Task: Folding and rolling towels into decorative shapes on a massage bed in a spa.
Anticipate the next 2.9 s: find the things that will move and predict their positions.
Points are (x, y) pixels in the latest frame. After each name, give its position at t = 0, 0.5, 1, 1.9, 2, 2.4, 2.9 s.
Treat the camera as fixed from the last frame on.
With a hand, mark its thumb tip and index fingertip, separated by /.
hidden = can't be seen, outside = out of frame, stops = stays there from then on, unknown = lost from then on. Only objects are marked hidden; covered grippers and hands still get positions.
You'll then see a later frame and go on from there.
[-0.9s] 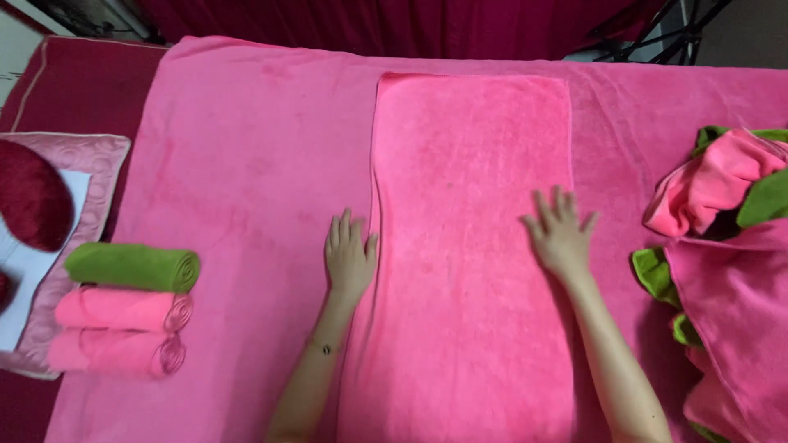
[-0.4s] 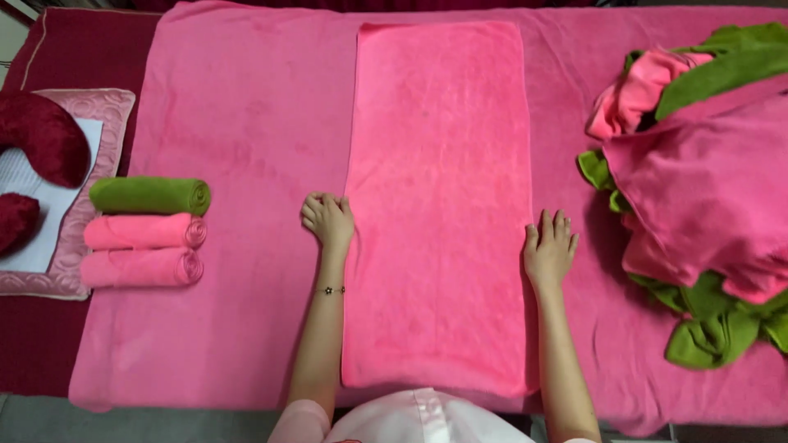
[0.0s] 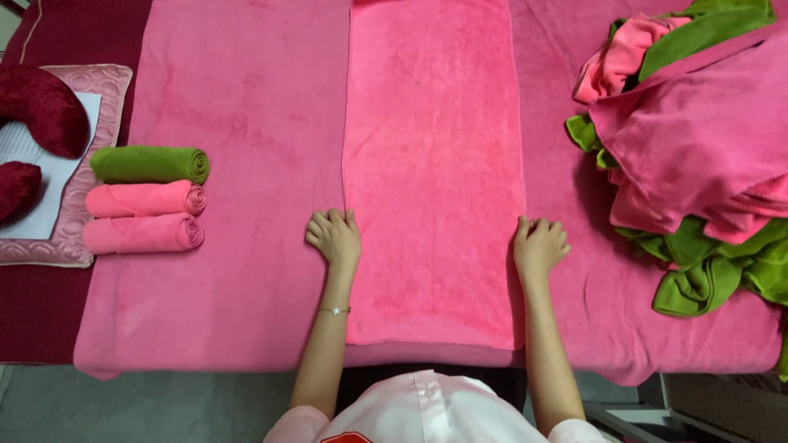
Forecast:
flat bright pink towel: (433, 155) (438, 161) (435, 156) (440, 164) stops
left hand: (350, 211)/(340, 221) (363, 241)/(347, 252) (351, 205)/(344, 216) (353, 290)/(345, 305) (355, 297)/(346, 314) (353, 326)/(340, 337) (347, 333)/(329, 339)
right hand: (520, 217)/(532, 229) (530, 234)/(539, 248) (522, 207)/(532, 217) (532, 239)/(545, 249) (531, 249)/(548, 258) (535, 321)/(549, 317) (534, 330)/(549, 333)

